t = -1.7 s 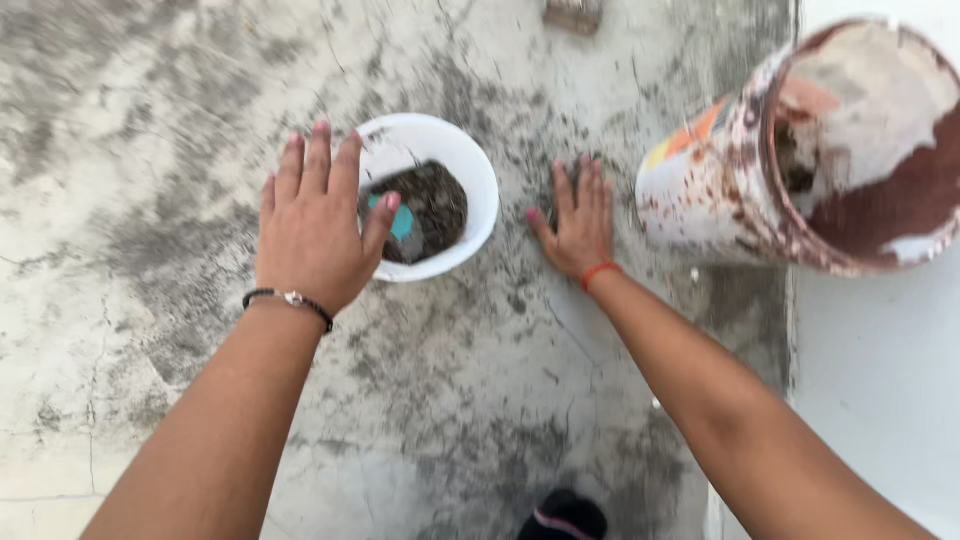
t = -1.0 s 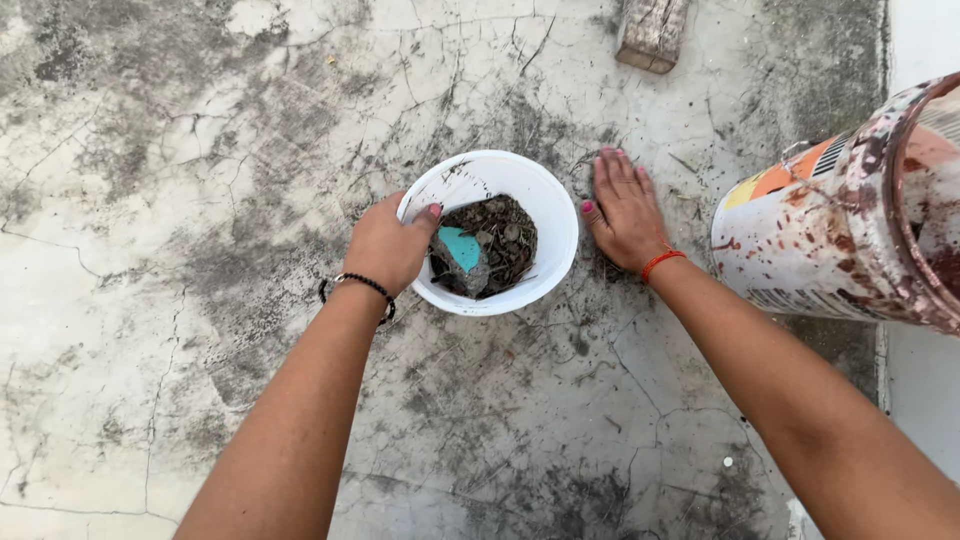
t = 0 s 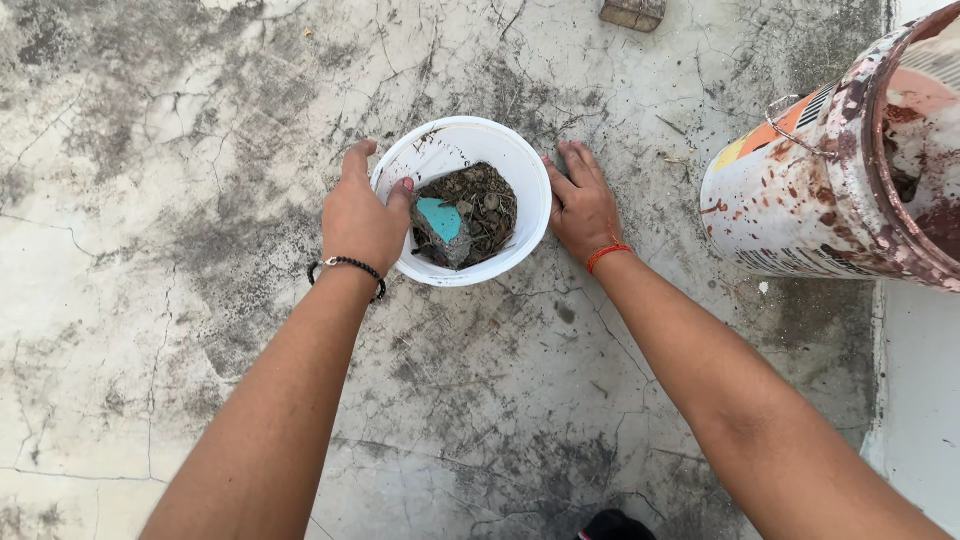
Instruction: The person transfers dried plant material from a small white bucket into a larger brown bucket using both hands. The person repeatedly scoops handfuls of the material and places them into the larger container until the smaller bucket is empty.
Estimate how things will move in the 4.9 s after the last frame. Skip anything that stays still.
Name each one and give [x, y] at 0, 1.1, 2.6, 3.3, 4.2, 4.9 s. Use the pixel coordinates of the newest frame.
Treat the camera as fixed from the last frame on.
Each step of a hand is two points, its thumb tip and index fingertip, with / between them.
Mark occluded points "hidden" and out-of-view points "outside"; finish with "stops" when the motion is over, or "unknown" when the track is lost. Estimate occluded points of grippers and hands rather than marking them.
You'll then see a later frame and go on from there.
left hand: [404, 187]/[369, 149] [416, 184]/[351, 124] [561, 159]/[536, 119] [583, 148]/[552, 101] [352, 153]/[346, 163] [337, 172]/[341, 195]
right hand: [544, 190]/[543, 159] [579, 186]/[593, 203] [910, 147]/[915, 144] [855, 124]/[859, 126] [556, 263]/[599, 199] [582, 224]/[563, 196]

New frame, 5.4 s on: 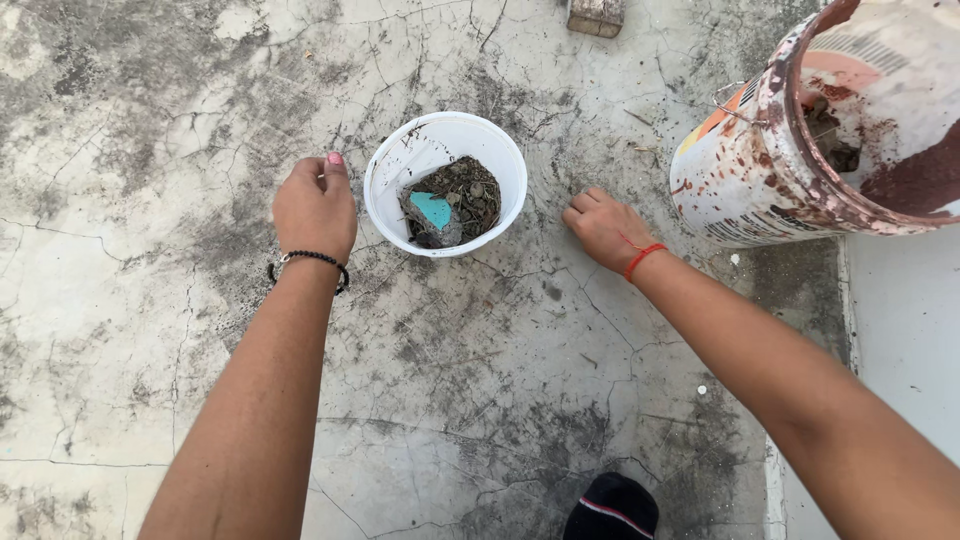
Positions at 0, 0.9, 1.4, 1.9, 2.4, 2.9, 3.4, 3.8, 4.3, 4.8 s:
left hand: [336, 157]/[333, 175] [518, 132]/[490, 112] [507, 151]/[473, 112] [354, 156]/[350, 163] [361, 191]/[355, 194] [369, 205]/[368, 207] [384, 222]/[374, 221] [391, 236]/[384, 234] [387, 234]/[380, 235] [381, 231]/[375, 230]
right hand: [580, 225]/[571, 222] [908, 51]/[913, 41] [859, 125]/[853, 124] [632, 172]/[655, 136] [599, 149]/[642, 104] [535, 223]/[522, 186] [566, 272]/[589, 203] [537, 232]/[529, 197] [585, 252]/[570, 245] [564, 227]/[563, 223]

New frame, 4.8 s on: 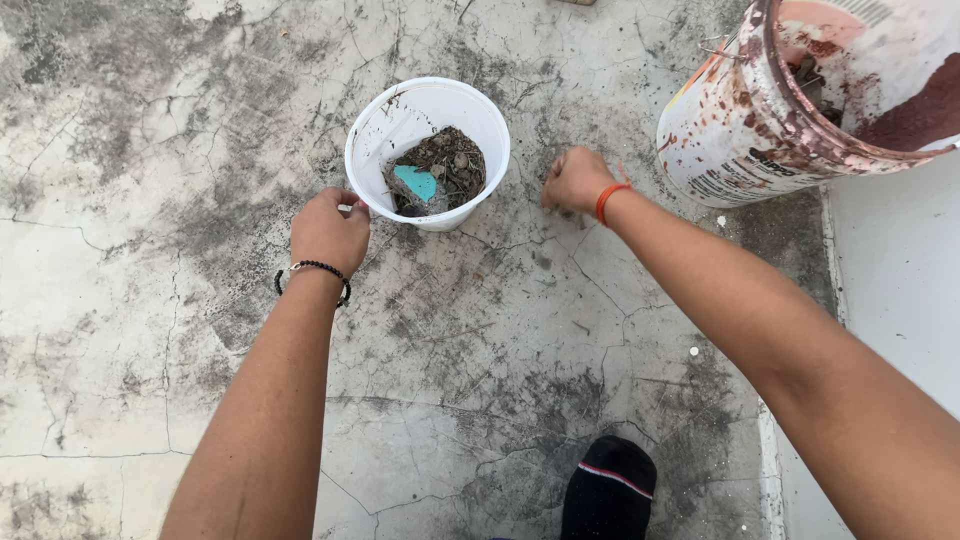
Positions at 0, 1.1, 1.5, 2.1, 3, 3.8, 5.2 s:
small white plastic bucket: [427, 153] [427, 153] [468, 155] [570, 179] [632, 164] [628, 168] [672, 159]
stone with turquoise paint: [418, 187] [418, 187] [418, 187] [552, 149] [877, 55] hidden hidden
left hand: [361, 206]/[355, 206] [420, 145]/[364, 102] [393, 178]/[389, 124] [481, 169]/[509, 121] [543, 155]/[563, 102] [538, 155]/[567, 99] [575, 144]/[604, 88]
right hand: [549, 197]/[548, 194] [819, 100]/[826, 95] [652, 107]/[655, 94] [525, 193]/[514, 179] [850, 66]/[877, 53] [565, 203]/[560, 140] [730, 112]/[738, 83]

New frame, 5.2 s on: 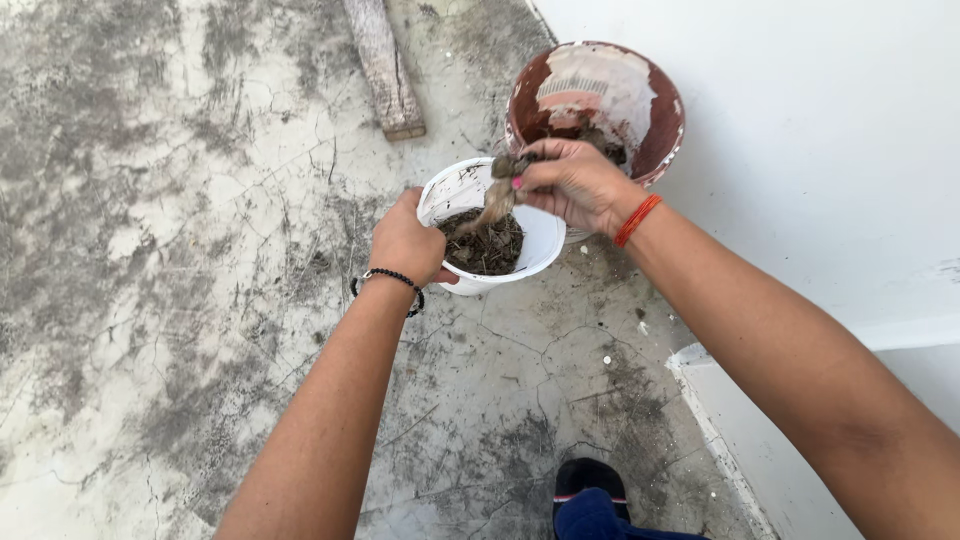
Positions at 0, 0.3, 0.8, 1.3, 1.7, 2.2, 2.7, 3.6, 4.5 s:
small white plastic bucket: [489, 225] [484, 215] [480, 219] [500, 222] [495, 220] [495, 225] [484, 221] [517, 227] [499, 224]
dried plant clump with tan husk: [502, 183] [569, 118] hidden hidden hidden hidden hidden hidden hidden
left hand: [426, 239]/[433, 194] [425, 231]/[430, 187] [418, 236]/[422, 185] [432, 233]/[446, 182] [432, 234]/[442, 184] [434, 239]/[447, 190] [422, 237]/[426, 188] [446, 238]/[460, 188] [431, 237]/[444, 184]
right hand: [517, 180]/[514, 160] [584, 118]/[587, 101] [516, 153]/[514, 147] [487, 244]/[482, 237] [505, 259]/[471, 230] [501, 264]/[484, 238] [562, 146]/[555, 122] [482, 270]/[472, 248] [487, 261]/[483, 238]

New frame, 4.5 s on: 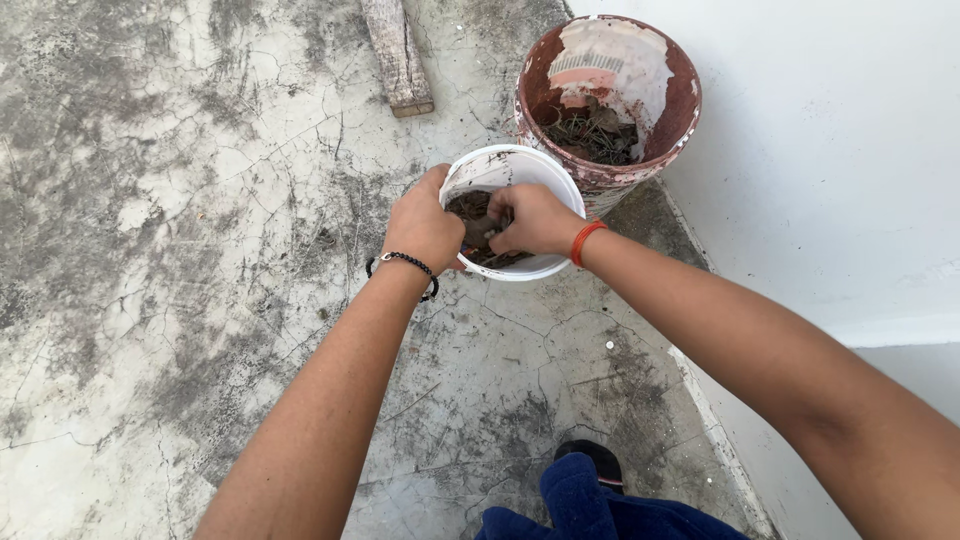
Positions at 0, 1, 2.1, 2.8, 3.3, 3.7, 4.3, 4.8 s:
small orange printed sachet: hidden hidden hidden hidden hidden [478, 243] [549, 144] [567, 138]
right hand: [497, 248]/[494, 224] [506, 202]/[508, 198] [458, 243]/[451, 224] [469, 251]/[460, 234] [470, 252]/[463, 239] [473, 236]/[469, 223] [558, 141]/[550, 126] [536, 135]/[537, 132]

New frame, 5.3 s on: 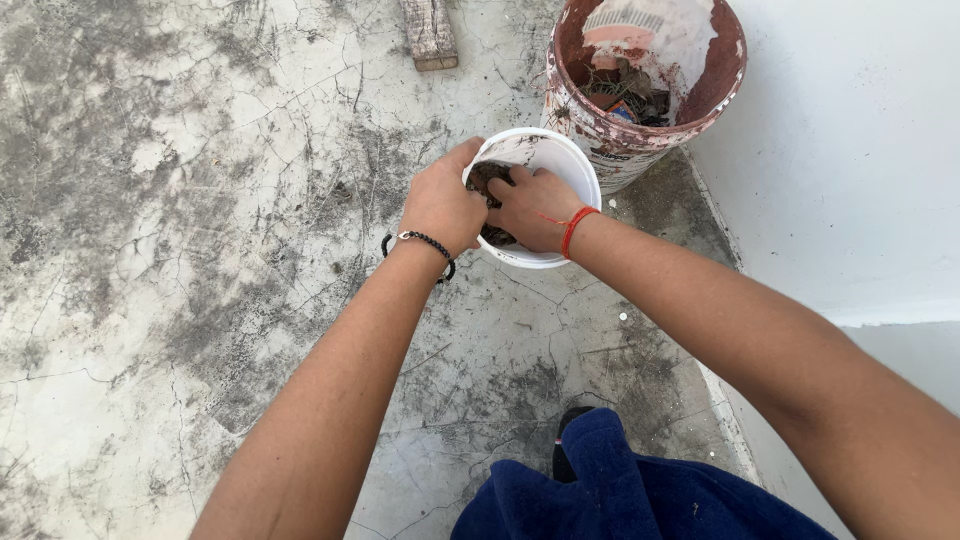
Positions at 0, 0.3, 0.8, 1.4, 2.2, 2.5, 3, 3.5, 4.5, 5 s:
small white plastic bucket: [531, 197] [529, 201] [518, 177] [520, 173] [533, 88] [534, 87] [485, 118] [426, 197] [430, 190] [481, 179]
left hand: [463, 203]/[479, 148] [466, 204]/[482, 151] [462, 190]/[460, 133] [467, 185]/[463, 133] [439, 128]/[424, 129] [443, 145]/[431, 114] [453, 125]/[414, 121] [378, 229]/[371, 200] [384, 219]/[370, 190] [431, 207]/[421, 165]
right hand: [504, 231]/[492, 223] [508, 225]/[495, 216] [532, 171]/[528, 165] [576, 110]/[564, 107] [571, 107]/[567, 75] [575, 103]/[567, 81] [498, 172]/[479, 157] [538, 210]/[515, 179] [548, 132]/[546, 125] [642, 124]/[610, 93]

